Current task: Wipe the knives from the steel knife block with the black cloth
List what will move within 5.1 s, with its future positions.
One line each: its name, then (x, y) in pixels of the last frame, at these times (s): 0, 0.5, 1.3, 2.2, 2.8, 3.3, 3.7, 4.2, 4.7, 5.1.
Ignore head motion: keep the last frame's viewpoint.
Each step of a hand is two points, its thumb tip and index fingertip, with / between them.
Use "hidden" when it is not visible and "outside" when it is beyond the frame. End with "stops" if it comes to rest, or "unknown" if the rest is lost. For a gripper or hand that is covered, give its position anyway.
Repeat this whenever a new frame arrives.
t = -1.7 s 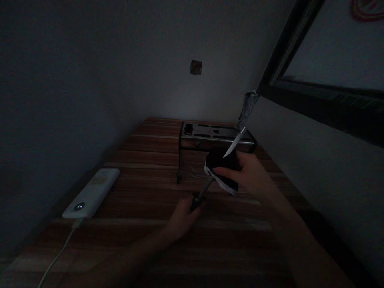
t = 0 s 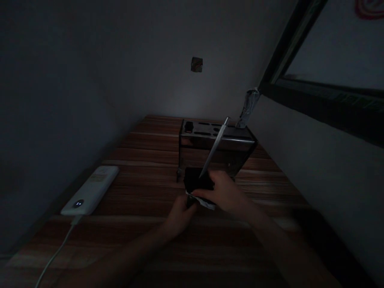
steel honing rod with dark handle: (206, 166) (203, 165) (221, 174) (224, 175) (199, 163) (203, 163) (212, 165) (223, 175) (231, 177) (229, 174)
black cloth with white edge: (199, 186) (198, 184) (241, 159) (254, 151) (197, 180) (201, 179) (219, 167) (251, 153) (277, 142) (290, 134)
left hand: (197, 204)/(199, 208) (196, 203)/(197, 206) (203, 204)/(203, 211) (204, 205)/(204, 211) (197, 199)/(197, 203) (199, 199)/(200, 203) (202, 200)/(202, 206) (205, 205)/(204, 211) (205, 207)/(206, 213) (206, 205)/(205, 209)
right hand: (193, 192)/(198, 186) (191, 191)/(196, 183) (232, 155)/(232, 151) (246, 146)/(245, 144) (191, 187)/(192, 174) (193, 183)/(195, 172) (209, 167)/(210, 158) (240, 152)/(243, 144) (265, 140)/(271, 135) (292, 125)/(294, 122)

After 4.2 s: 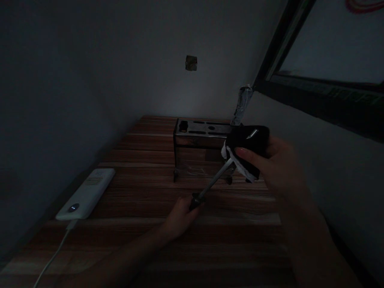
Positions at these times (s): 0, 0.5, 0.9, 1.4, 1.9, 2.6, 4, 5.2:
steel honing rod with dark handle: (220, 173) (228, 174) (226, 172) (214, 166) (218, 169) (202, 160) (208, 165) (213, 168)
black cloth with white edge: (245, 150) (271, 138) (284, 130) (257, 139) (235, 151) (197, 178) (200, 182) (217, 170)
left hand: (202, 204)/(202, 210) (203, 206)/(204, 212) (203, 204)/(203, 208) (199, 198)/(199, 197) (200, 199)/(196, 200) (195, 195)/(196, 187) (195, 199)/(199, 194) (200, 198)/(201, 199)
right hand: (234, 149)/(237, 141) (259, 136)/(265, 131) (285, 121)/(287, 117) (255, 133)/(253, 133) (231, 148)/(230, 147) (189, 185)/(190, 172) (194, 188)/(194, 177) (206, 170)/(208, 158)

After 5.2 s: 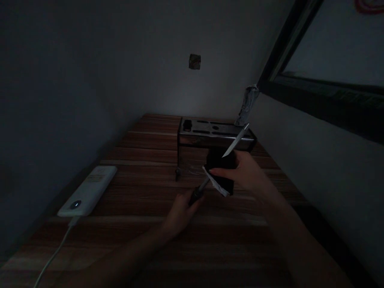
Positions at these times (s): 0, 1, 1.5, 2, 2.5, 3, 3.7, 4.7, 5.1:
steel honing rod with dark handle: (216, 168) (224, 174) (216, 167) (207, 163) (209, 163) (217, 167) (225, 175) (213, 164) (208, 164)
black cloth with white edge: (221, 170) (262, 145) (222, 168) (201, 181) (202, 181) (223, 168) (264, 147) (207, 179) (202, 182)
left hand: (202, 198)/(203, 198) (205, 201)/(202, 208) (202, 198)/(199, 205) (197, 198)/(201, 199) (198, 198)/(201, 200) (202, 197)/(202, 204) (204, 202)/(203, 208) (199, 199)/(201, 201) (197, 198)/(201, 200)
right hand: (210, 170)/(212, 158) (255, 138)/(254, 134) (212, 167)/(212, 159) (193, 187)/(194, 174) (195, 185)/(196, 173) (212, 168)/(214, 157) (254, 142)/(255, 139) (200, 183)/(201, 171) (195, 188)/(195, 175)

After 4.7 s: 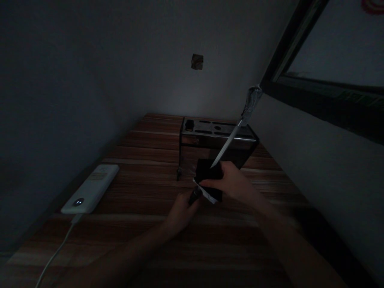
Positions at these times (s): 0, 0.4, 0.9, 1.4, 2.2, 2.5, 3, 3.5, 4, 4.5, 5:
steel honing rod with dark handle: (214, 164) (210, 164) (213, 164) (221, 168) (226, 175) (222, 172) (211, 162) (207, 162) (216, 163) (226, 173) (228, 174)
black cloth with white edge: (209, 179) (203, 182) (207, 180) (231, 166) (267, 145) (246, 154) (208, 176) (201, 182) (214, 175) (256, 153) (271, 145)
left hand: (200, 199)/(202, 201) (198, 198)/(202, 201) (201, 198)/(203, 201) (204, 199)/(202, 206) (206, 203)/(205, 208) (205, 201)/(203, 207) (200, 198)/(201, 203) (198, 199)/(202, 200) (201, 199)/(202, 203) (206, 202)/(204, 208) (206, 203)/(204, 209)
right hand: (201, 183)/(202, 171) (196, 188)/(197, 175) (200, 184)/(201, 173) (221, 165)/(222, 154) (260, 137)/(260, 133) (239, 150)/(236, 147) (200, 178)/(201, 169) (195, 188)/(195, 176) (205, 175)/(205, 165) (244, 152)/(247, 145) (259, 140)/(263, 135)

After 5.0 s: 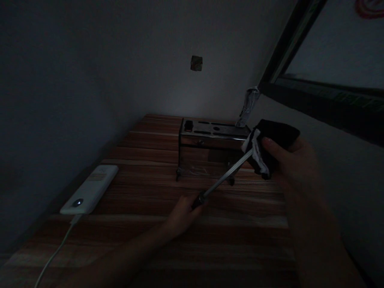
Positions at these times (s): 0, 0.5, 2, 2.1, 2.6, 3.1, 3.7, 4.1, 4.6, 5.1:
steel honing rod with dark handle: (227, 174) (218, 166) (219, 168) (221, 170) (225, 174) (225, 174) (215, 163) (209, 165) (209, 165) (217, 164)
black cloth with white edge: (269, 146) (222, 171) hidden (234, 163) (262, 146) (259, 145) (214, 174) (202, 184) (203, 185) (219, 170)
left hand: (205, 204)/(203, 209) (202, 199)/(201, 206) (202, 200)/(202, 205) (203, 200)/(203, 206) (204, 203)/(204, 207) (205, 202)/(203, 209) (201, 198)/(201, 204) (197, 199)/(203, 199) (197, 199)/(202, 200) (202, 198)/(202, 203)
right hand: (257, 140)/(261, 136) (212, 172)/(214, 165) unknown

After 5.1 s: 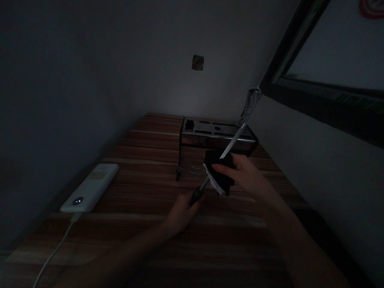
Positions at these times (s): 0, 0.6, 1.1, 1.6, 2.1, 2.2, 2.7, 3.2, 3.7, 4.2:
steel honing rod with dark handle: (217, 164) (227, 176) (227, 176) (220, 170) (208, 164) (207, 163) (210, 164) (220, 169) (228, 175) (226, 174)
black cloth with white edge: (220, 170) (265, 150) (267, 146) (237, 159) (203, 183) (202, 182) (205, 182) (233, 164) (268, 147) (258, 151)
right hand: (212, 166)/(213, 165) (262, 141)/(260, 141) (264, 138)/(263, 136) (230, 155)/(229, 153) (197, 184)/(196, 172) (195, 186)/(195, 172) (198, 183)/(200, 174) (224, 160)/(225, 154) (261, 141)/(263, 138) (250, 147)/(252, 142)

